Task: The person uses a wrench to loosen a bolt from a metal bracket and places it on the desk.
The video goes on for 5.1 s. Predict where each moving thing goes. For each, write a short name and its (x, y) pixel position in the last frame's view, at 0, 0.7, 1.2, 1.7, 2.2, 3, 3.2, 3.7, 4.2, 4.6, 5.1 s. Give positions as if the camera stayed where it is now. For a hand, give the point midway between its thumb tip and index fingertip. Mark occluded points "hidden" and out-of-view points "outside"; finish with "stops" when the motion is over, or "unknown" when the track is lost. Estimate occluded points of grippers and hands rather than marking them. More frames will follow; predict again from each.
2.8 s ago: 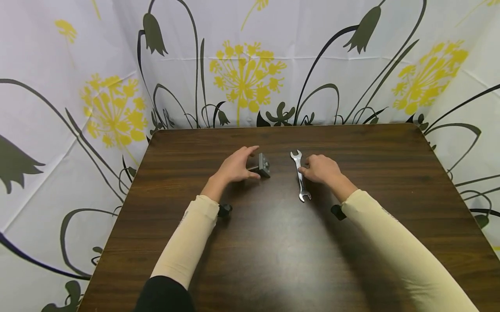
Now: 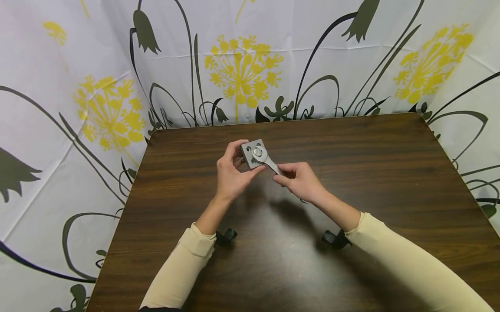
silver open-ended wrench: (280, 174) (291, 150) (281, 137) (281, 128) (296, 146) (261, 188) (261, 187) (280, 172) (287, 161) (284, 139) (271, 125)
square metal bracket: (255, 153) (261, 156) (267, 160) (272, 161) (263, 155) (258, 149) (257, 148) (256, 148) (255, 148) (256, 148) (259, 153)
steel hex bolt: (258, 153) (264, 155) (269, 160) (274, 161) (264, 154) (261, 147) (259, 147) (258, 146) (257, 146) (258, 148) (262, 152)
left hand: (247, 155) (252, 158) (257, 161) (262, 162) (253, 156) (249, 150) (248, 150) (247, 149) (246, 149) (247, 149) (250, 154)
right hand: (263, 173) (274, 152) (269, 138) (269, 128) (280, 149) (248, 181) (248, 181) (265, 169) (271, 161) (272, 141) (260, 125)

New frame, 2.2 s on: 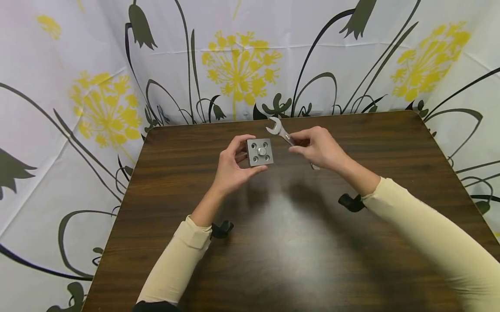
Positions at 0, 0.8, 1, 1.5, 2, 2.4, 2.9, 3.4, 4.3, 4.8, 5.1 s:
silver open-ended wrench: (293, 143) (258, 185) (258, 184) (277, 169) (284, 158) (281, 136) (269, 122) (263, 118) (276, 168) (255, 183) (253, 184)
square metal bracket: (260, 152) (256, 146) (255, 145) (253, 145) (252, 145) (253, 145) (257, 150) (262, 152) (254, 146) stops
steel hex bolt: (262, 151) (258, 144) (257, 144) (255, 143) (255, 143) (256, 144) (259, 149) (264, 152) (256, 145) (256, 141) (255, 141)
left hand: (251, 153) (246, 147) (245, 147) (245, 146) (244, 146) (245, 146) (247, 151) (252, 154) (245, 147) (243, 145) (242, 144)
right hand: (278, 146) (245, 179) (245, 178) (262, 166) (269, 158) (269, 139) (258, 122) (254, 115) (260, 162) (242, 178) (240, 180)

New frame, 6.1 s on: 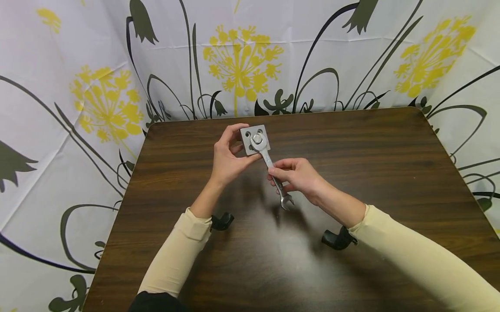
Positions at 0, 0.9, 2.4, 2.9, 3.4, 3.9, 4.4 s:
silver open-ended wrench: (273, 172) (290, 140) (287, 97) (286, 138) (258, 171) (246, 171) (245, 173)
right hand: (259, 172) (276, 142) (275, 92) (273, 141) (243, 168) (234, 169) (232, 171)

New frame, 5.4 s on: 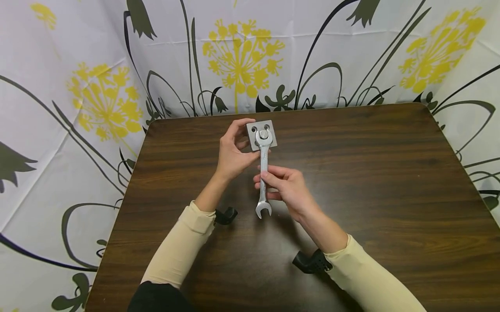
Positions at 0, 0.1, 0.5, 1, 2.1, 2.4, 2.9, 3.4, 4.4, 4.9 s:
silver open-ended wrench: (264, 173) (265, 173) (274, 169) (293, 154) (273, 101) (275, 94) (305, 106) (285, 161) (260, 176) (264, 172)
right hand: (249, 171) (250, 171) (259, 167) (277, 155) (264, 101) (264, 93) (289, 112) (268, 161) (246, 171) (249, 168)

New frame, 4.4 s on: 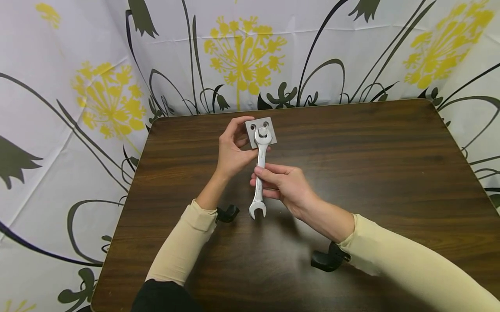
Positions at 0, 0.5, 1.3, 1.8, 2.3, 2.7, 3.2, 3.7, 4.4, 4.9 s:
silver open-ended wrench: (260, 172) (264, 169) (292, 148) (291, 117) (277, 103) (265, 100) (285, 81) (287, 139) (255, 169) (249, 171)
square metal bracket: (261, 133) (258, 132) (259, 132) (262, 134) (266, 136) (268, 140) (266, 137) (264, 135) stops
steel hex bolt: (263, 131) (260, 130) (261, 131) (264, 133) (267, 136) (270, 140) (267, 137) (265, 134) stops
right hand: (246, 168) (249, 165) (276, 148) (281, 120) (267, 104) (258, 99) (273, 81) (270, 141) (243, 162) (238, 163)

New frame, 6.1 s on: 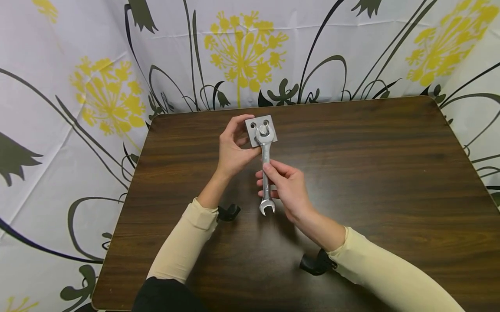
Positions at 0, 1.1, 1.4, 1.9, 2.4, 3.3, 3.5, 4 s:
silver open-ended wrench: (266, 170) (295, 145) (296, 127) (284, 101) (258, 92) (278, 112) (274, 144) (263, 168)
right hand: (253, 162) (278, 145) (280, 130) (274, 102) (249, 90) (263, 122) (256, 145) (247, 166)

